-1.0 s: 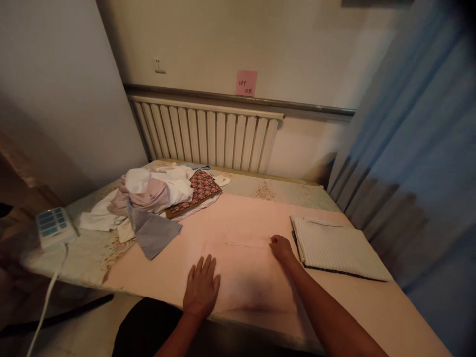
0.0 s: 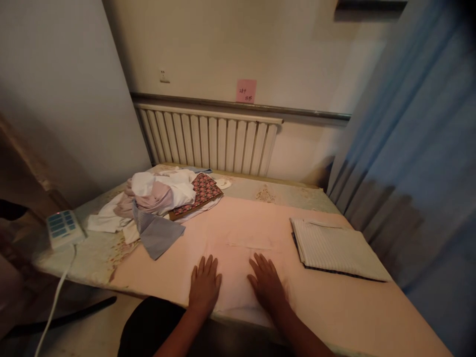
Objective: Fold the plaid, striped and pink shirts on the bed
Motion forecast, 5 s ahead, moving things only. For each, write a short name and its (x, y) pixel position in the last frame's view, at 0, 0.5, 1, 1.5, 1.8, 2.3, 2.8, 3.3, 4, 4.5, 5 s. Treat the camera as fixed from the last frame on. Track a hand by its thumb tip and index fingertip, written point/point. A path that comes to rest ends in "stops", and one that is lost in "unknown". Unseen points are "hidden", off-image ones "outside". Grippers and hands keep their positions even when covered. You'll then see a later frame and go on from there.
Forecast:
left hand: (218, 274)/(218, 259) (237, 269)/(236, 253) (203, 268)/(206, 260) (197, 280)/(198, 281) (197, 287)/(198, 283) (196, 290)/(197, 286) (194, 291)/(194, 296) (203, 306)/(201, 304) (208, 309)/(205, 314) (208, 308)/(202, 315) (198, 304)/(198, 309)
right hand: (252, 275)/(250, 260) (253, 274)/(250, 261) (253, 275)/(250, 261) (254, 275)/(251, 263) (253, 276)/(251, 263) (253, 276)/(251, 263) (254, 275)/(251, 263) (292, 282)/(288, 275) (301, 310)/(296, 305) (298, 309)/(299, 319) (306, 307)/(303, 309)

